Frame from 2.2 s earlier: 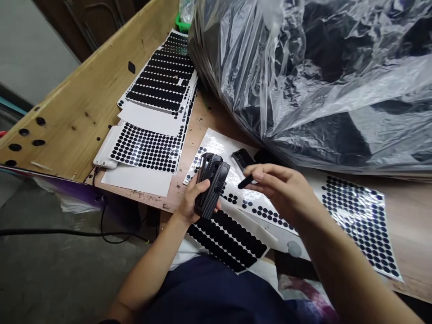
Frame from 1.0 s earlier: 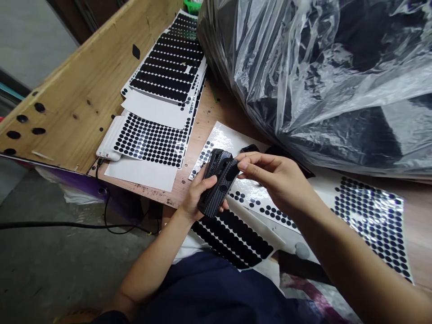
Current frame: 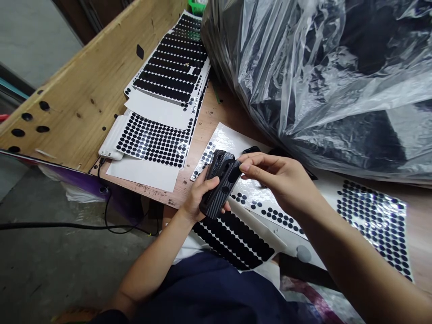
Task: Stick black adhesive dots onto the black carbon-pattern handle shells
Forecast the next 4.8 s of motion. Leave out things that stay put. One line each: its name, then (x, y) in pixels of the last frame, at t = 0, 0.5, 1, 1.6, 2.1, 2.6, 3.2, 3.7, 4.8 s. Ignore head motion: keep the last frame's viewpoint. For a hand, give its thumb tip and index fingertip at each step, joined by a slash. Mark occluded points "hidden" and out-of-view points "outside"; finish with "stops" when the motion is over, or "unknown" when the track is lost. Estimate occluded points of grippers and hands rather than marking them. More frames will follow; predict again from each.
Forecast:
bunch of black carbon-pattern handle shells: (220, 184) (219, 184) (219, 183) (220, 184) (268, 204) hidden hidden hidden hidden
black carbon-pattern handle shell: hidden hidden hidden hidden (304, 181) (304, 181) (285, 188) (233, 183) (225, 177)
right hand: (237, 166)/(240, 172) (235, 166)/(240, 171) (239, 168)/(238, 169) (232, 172)/(242, 143) (278, 193)/(275, 171) unknown

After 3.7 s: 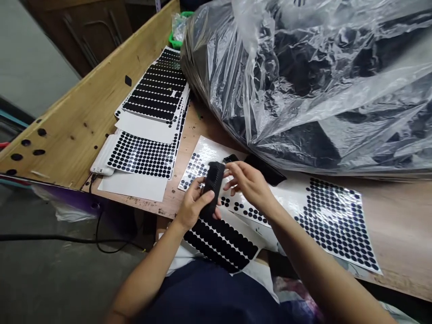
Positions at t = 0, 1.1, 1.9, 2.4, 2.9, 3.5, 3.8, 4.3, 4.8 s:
black carbon-pattern handle shell: (213, 189) (207, 184) (207, 185) (208, 185) (207, 184) (207, 185) (208, 186) (204, 185) (190, 180)
left hand: (215, 192)/(213, 183) (210, 188)/(209, 172) (211, 189)/(208, 170) (210, 188)/(209, 170) (210, 187)/(208, 169) (211, 187)/(209, 170) (211, 187)/(210, 171) (206, 183)/(205, 177) (185, 176)/(192, 184)
right hand: (224, 168)/(222, 172) (207, 186)/(215, 187) (208, 182)/(216, 188) (205, 186)/(209, 177) (205, 181)/(205, 182) (203, 180)/(206, 183) (203, 183)/(205, 180) (217, 202)/(214, 195) (214, 201)/(213, 195)

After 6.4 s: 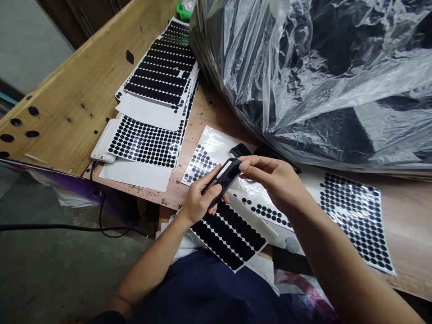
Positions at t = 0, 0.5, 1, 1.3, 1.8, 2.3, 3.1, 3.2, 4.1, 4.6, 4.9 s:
black carbon-pattern handle shell: (221, 182) (221, 181) (221, 181) (220, 181) (221, 183) (204, 169) (195, 168) stops
black carbon-pattern handle shell: (241, 151) (241, 151) (241, 151) (241, 151) (241, 151) (238, 170) (208, 173) (208, 173) (211, 176) stops
left hand: (223, 184)/(219, 162) (223, 186)/(221, 164) (222, 184)/(223, 166) (222, 185)/(223, 165) (222, 185)/(222, 167) (214, 179)/(206, 166) (208, 173)/(204, 169) (208, 173)/(204, 169) (212, 178)/(207, 169) stops
right hand: (236, 166)/(236, 168) (236, 167)/(237, 168) (238, 167)/(235, 166) (238, 168)/(235, 166) (239, 159)/(236, 159) (244, 170)/(232, 173) (225, 181)/(224, 185) (226, 182)/(223, 185) (212, 176)/(218, 180) (208, 176)/(220, 179) (216, 169)/(223, 163)

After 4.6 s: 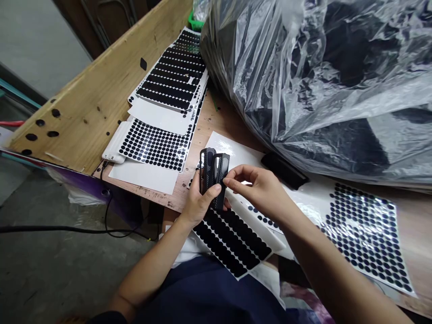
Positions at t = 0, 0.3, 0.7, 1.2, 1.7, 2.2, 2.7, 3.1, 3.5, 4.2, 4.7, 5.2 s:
black carbon-pattern handle shell: (207, 172) (206, 172) (196, 171) (212, 177) (211, 177) (212, 177) (212, 177) (212, 176) (305, 211) hidden hidden hidden
black carbon-pattern handle shell: (220, 181) (219, 181) (206, 175) (220, 185) (218, 185) (218, 186) (218, 186) (219, 185) (326, 225) hidden hidden hidden
sheet of black oval stickers: (232, 241) (232, 241) (232, 241) (232, 241) (232, 241) (232, 241) (232, 241) (232, 241) (232, 241) (232, 241) (265, 254) (268, 280)
black oval sticker: hidden hidden (215, 189) (231, 171) (228, 171) (228, 173) (228, 174) (229, 171) hidden hidden hidden hidden
left hand: (221, 183)/(214, 173) (220, 182)/(214, 174) (201, 173)/(207, 176) (217, 184)/(216, 177) (216, 184)/(216, 179) (217, 186)/(216, 180) (218, 185)/(217, 179) (216, 185)/(216, 179) (228, 188)/(230, 183) (221, 187)/(223, 185) (243, 226)/(231, 183) (238, 230)/(207, 233)
right hand: (217, 180)/(228, 184) (224, 174)/(232, 168) (220, 187)/(218, 192) (236, 167)/(239, 170) (231, 169)/(235, 170) (230, 168)/(234, 171) (232, 168)/(234, 169) (230, 164)/(239, 141) (324, 208)/(313, 183) (279, 231)/(278, 216) (300, 245)/(269, 207) (293, 266)/(272, 230)

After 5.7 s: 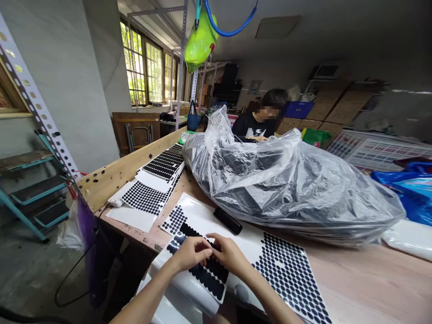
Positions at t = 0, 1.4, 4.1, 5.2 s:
black carbon-pattern handle shell: hidden hidden (177, 172) (164, 187)
sheet of black oval stickers: (199, 263) (171, 293) stops
large clear plastic bag of black shells: (280, 184) (277, 173) (262, 182) (262, 182)
left hand: (217, 249)/(212, 250) (230, 165)/(231, 166) (175, 177)/(181, 168) (212, 213)/(214, 207)
right hand: (209, 246)/(204, 236) (234, 168)/(241, 170) unknown

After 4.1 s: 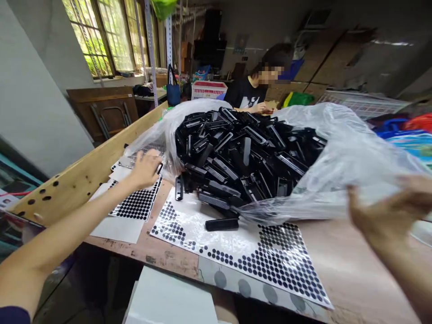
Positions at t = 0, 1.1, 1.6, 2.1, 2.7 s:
black carbon-pattern handle shell: (159, 168) (145, 190) (148, 198) (166, 194) (189, 225)
sheet of black oval stickers: (172, 302) (172, 302) (172, 302) (166, 314) (204, 276)
left hand: (157, 175)/(163, 163) (205, 210)/(208, 202) (140, 200)/(148, 196) (162, 200)/(159, 201) (183, 219)/(189, 222)

